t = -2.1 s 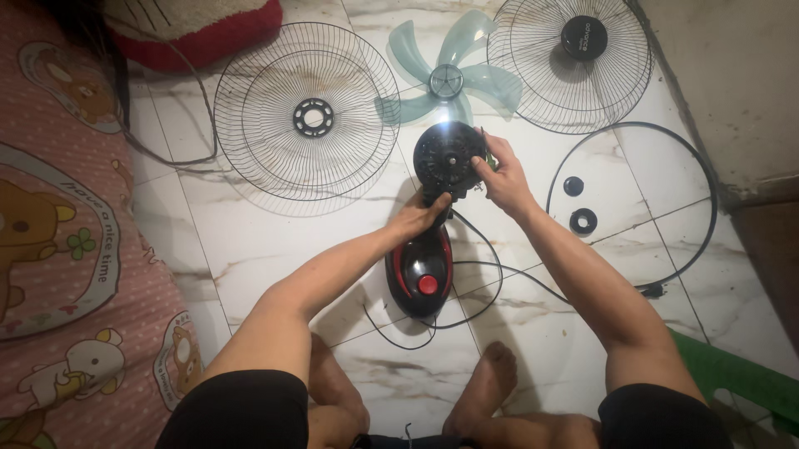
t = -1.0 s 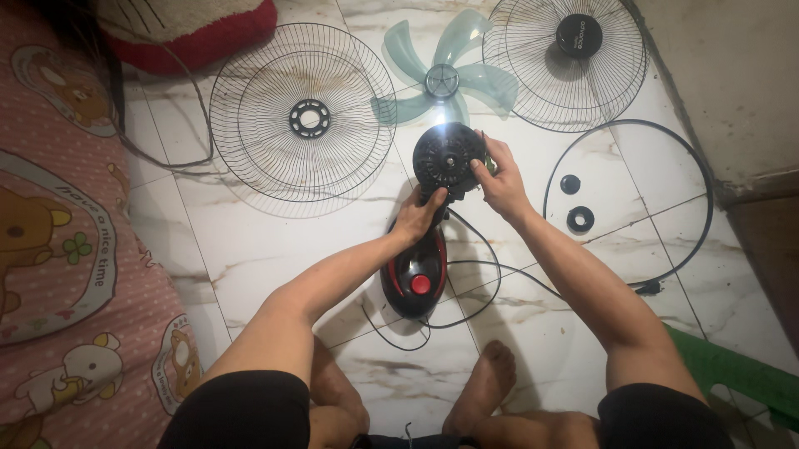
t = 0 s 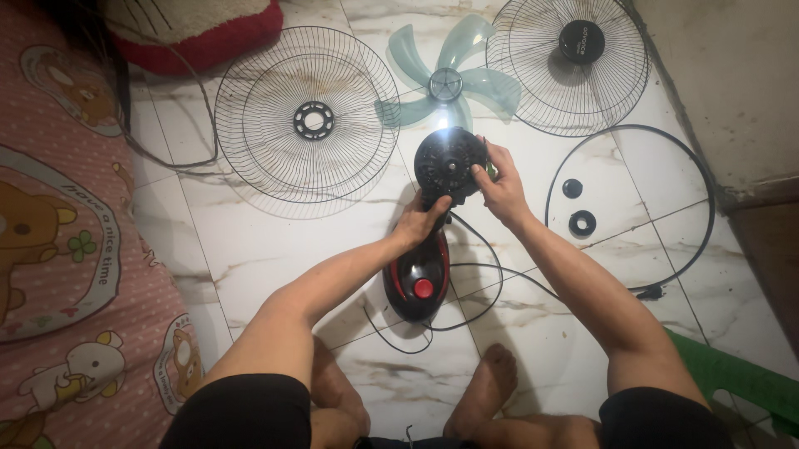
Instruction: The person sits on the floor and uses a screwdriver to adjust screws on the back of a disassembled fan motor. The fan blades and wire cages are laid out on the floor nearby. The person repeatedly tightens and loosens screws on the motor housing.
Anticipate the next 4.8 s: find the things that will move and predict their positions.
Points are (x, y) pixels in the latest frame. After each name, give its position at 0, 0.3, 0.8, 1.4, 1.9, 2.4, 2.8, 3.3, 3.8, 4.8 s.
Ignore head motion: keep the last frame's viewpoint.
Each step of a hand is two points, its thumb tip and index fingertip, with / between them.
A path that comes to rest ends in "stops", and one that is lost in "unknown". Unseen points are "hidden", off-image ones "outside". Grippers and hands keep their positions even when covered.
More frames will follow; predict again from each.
green-handled screwdriver: (492, 168) (497, 179) (503, 190) (485, 190) (485, 198) (493, 200) (500, 195) (510, 187) (525, 176) (475, 190)
right hand: (473, 168)/(476, 136) (493, 163)/(494, 140) (499, 198)/(503, 191) (475, 191)/(484, 191) (484, 198)/(486, 198) (488, 207)/(495, 197) (470, 200)/(473, 193) (475, 190)/(482, 186) (499, 170)/(499, 166) (451, 184)/(454, 188)

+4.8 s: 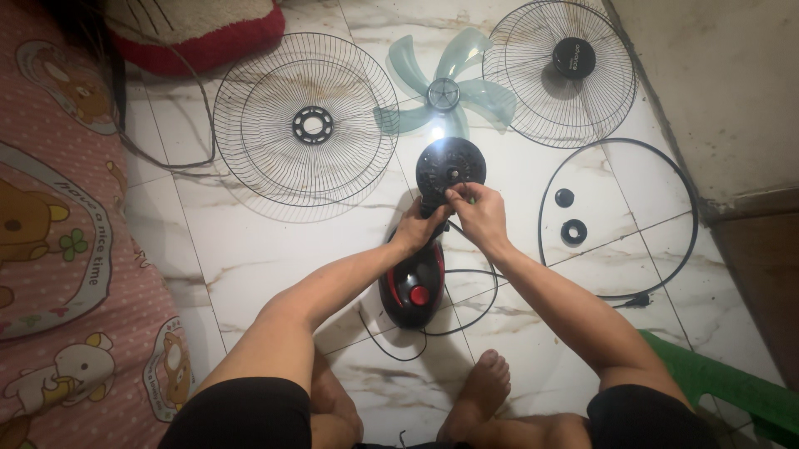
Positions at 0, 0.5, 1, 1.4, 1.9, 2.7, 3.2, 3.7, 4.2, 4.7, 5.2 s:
green-handled screwdriver: (472, 198) (473, 197) (488, 202) (496, 205) (478, 202) (471, 200) (464, 202) (459, 194) (459, 186) (460, 178) (476, 183)
right hand: (449, 192)/(451, 196) (450, 191)/(456, 195) (475, 202)/(478, 197) (501, 220)/(507, 191) (476, 211)/(482, 202) (474, 208)/(480, 201) (469, 214)/(471, 206) (454, 197)/(468, 191) (446, 192)/(469, 189) (457, 185)/(483, 182) (474, 190)/(492, 174)

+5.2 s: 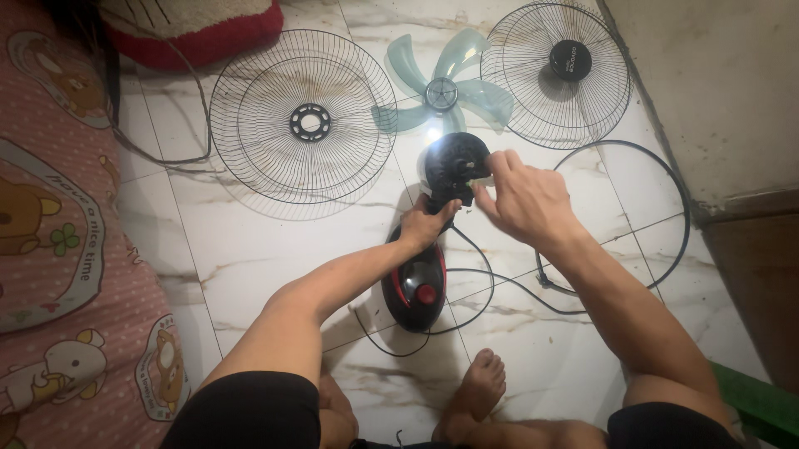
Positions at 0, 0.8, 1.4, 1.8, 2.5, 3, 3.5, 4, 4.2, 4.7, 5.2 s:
left hand: (459, 203)/(439, 200) (464, 216)/(439, 203) (465, 216)/(440, 198) (465, 218)/(442, 202) stops
right hand: (480, 187)/(498, 172) (488, 191)/(488, 185) (479, 190)/(499, 183) (486, 195)/(487, 188) (472, 190)/(491, 202) (486, 194)/(492, 193) (480, 195)/(490, 199) (491, 202)/(495, 195) (484, 204)/(486, 202) (482, 199)/(485, 201) (476, 189)/(491, 194)

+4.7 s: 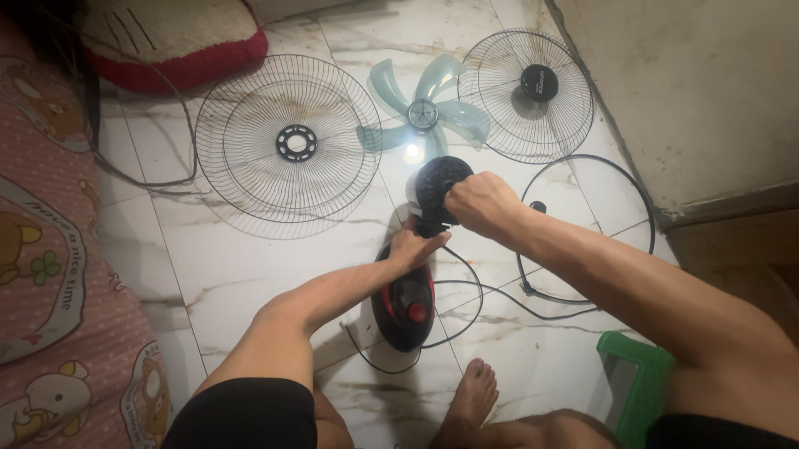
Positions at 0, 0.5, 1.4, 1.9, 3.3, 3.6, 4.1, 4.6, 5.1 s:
green-handled screwdriver: hidden hidden (442, 184) hidden (531, 201) (522, 210) (541, 201) stops
left hand: (448, 236)/(423, 215) (450, 235)/(422, 215) (450, 237)/(426, 222) (452, 236)/(423, 219) (440, 240)/(423, 224) (438, 246)/(429, 232) (440, 242)/(421, 226) (441, 244)/(421, 226) (432, 246)/(429, 234)
right hand: (466, 209)/(469, 211) (459, 201)/(473, 206) (469, 211)/(472, 216) (463, 211)/(474, 201) (492, 217)/(497, 215) (476, 237)/(483, 234) (461, 227)/(460, 221) (452, 229)/(451, 228) (492, 180)/(488, 179)

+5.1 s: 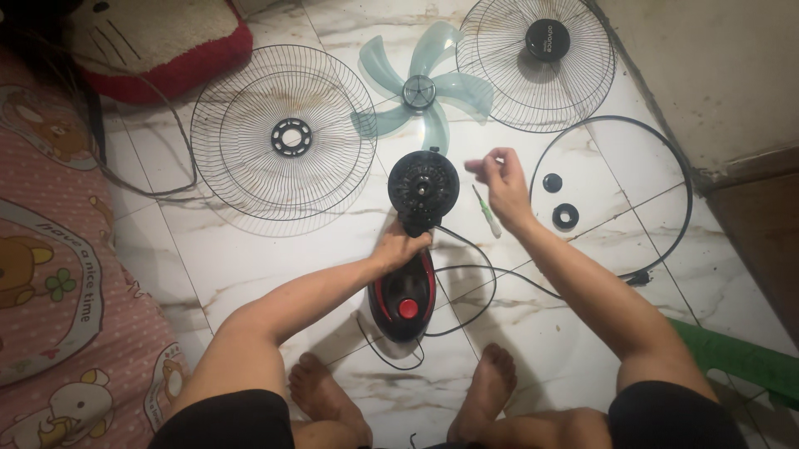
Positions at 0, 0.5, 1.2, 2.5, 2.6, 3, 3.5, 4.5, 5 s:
green-handled screwdriver: (487, 212) (487, 212) (487, 212) (487, 212) (487, 212) (487, 212) (487, 212) (487, 212) (460, 218)
right hand: (488, 160)/(485, 159) (459, 136)/(454, 139) (461, 140)/(455, 142) (449, 197)/(449, 191) (448, 196)/(448, 191) (446, 196)/(459, 178) (450, 189)/(454, 169) (484, 218)/(499, 204) (490, 218)/(497, 211)

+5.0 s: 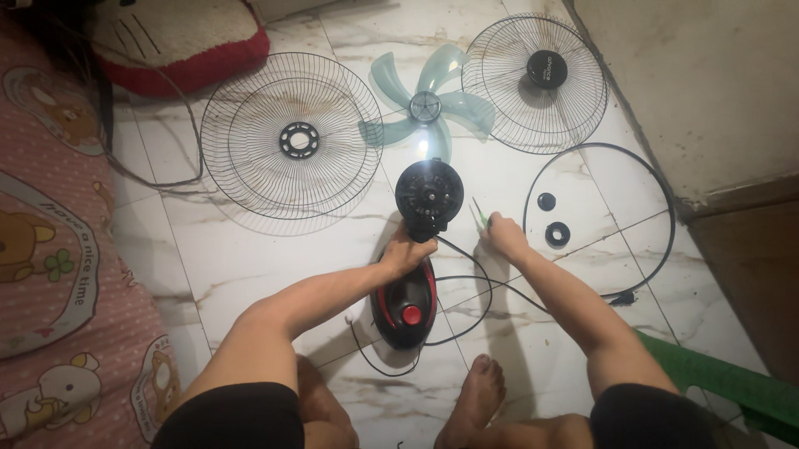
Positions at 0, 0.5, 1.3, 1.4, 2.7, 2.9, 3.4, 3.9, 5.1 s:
black and red fan body with motor: (424, 217) (417, 206) (422, 201) (423, 201) (424, 202) (424, 202) (426, 203) stops
green-handled screwdriver: (483, 221) (487, 209) (332, 209) (330, 210) (318, 206) (320, 205) (306, 208) (245, 221) (252, 230)
left hand: (433, 242)/(431, 229) (430, 228)/(425, 209) (436, 225)/(431, 214) (436, 225)/(430, 213) (437, 226)/(430, 213) (437, 225)/(431, 214) (439, 226)/(434, 211) (439, 228)/(435, 216) (438, 233)/(437, 219)
right hand: (486, 230)/(493, 224) (513, 198)/(521, 185) (474, 196)/(483, 187) (474, 195)/(482, 187) (469, 194)/(477, 185) (466, 192)/(471, 186) (450, 177)/(471, 175) (444, 177)/(462, 174) (449, 174)/(469, 170)

